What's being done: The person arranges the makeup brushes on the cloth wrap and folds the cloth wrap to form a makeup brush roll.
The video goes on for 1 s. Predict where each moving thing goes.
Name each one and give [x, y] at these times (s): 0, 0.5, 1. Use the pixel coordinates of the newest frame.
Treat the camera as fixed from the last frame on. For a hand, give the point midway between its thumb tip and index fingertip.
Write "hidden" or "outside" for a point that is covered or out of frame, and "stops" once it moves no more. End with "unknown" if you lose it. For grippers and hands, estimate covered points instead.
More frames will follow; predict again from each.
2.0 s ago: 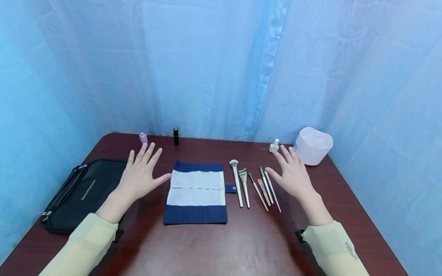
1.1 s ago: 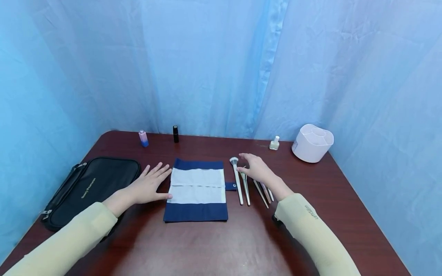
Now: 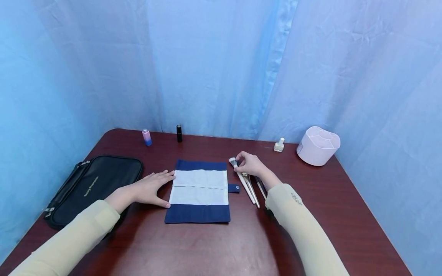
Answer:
white fluffy makeup brush: [242, 180] [240, 174] [234, 165]
right hand: [239, 165] [237, 158] [233, 145]

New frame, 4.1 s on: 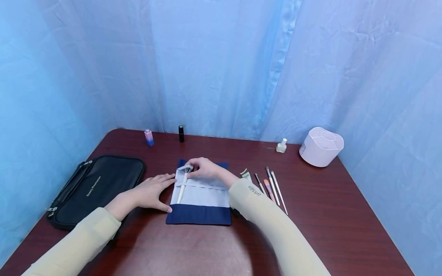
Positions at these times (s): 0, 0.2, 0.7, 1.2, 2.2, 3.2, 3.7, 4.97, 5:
gold wide contour brush: [247, 176] [247, 176] [247, 176] [247, 176] [255, 191] [240, 165] [218, 159] [199, 164] [199, 163]
right hand: [190, 172] [191, 170] [224, 162] [248, 173] [250, 182] [238, 156] [217, 147] [205, 147] [205, 148]

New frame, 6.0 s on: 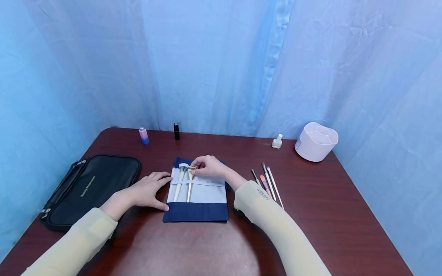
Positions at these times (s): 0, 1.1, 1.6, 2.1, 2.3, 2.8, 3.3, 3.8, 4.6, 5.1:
thin beige makeup brush: [263, 190] [263, 190] [263, 190] [262, 189] [262, 189] [265, 185] [261, 178] [249, 172] [212, 160] [205, 163]
right hand: [195, 170] [230, 160] [256, 172] [257, 175] [257, 175] [255, 175] [251, 166] [242, 153] [215, 142] [211, 145]

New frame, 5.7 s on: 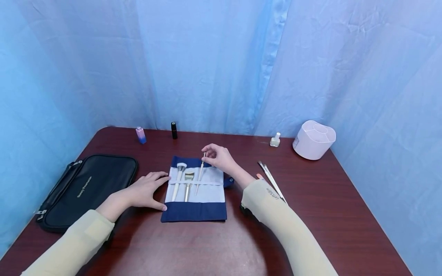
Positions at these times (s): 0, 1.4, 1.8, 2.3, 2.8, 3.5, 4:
thin beige makeup brush: [200, 174] [198, 188] stops
small pink makeup brush with orange bristles: [260, 177] [260, 177] [260, 177] [272, 187] [270, 189] [265, 178] [253, 161]
right hand: [206, 155] [220, 167] [248, 169] [266, 180] [265, 184] [260, 175] [250, 160]

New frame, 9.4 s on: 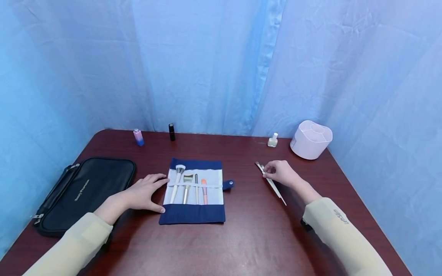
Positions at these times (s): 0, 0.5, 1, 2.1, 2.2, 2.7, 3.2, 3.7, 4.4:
white eyeshadow brush with brown tip: [268, 179] [266, 180] [265, 181] [248, 160] [244, 160] [224, 154] [213, 160] [212, 164] [211, 182]
right hand: [267, 173] [264, 174] [263, 176] [247, 154] [243, 152] [225, 145] [216, 145] [215, 151] [215, 167]

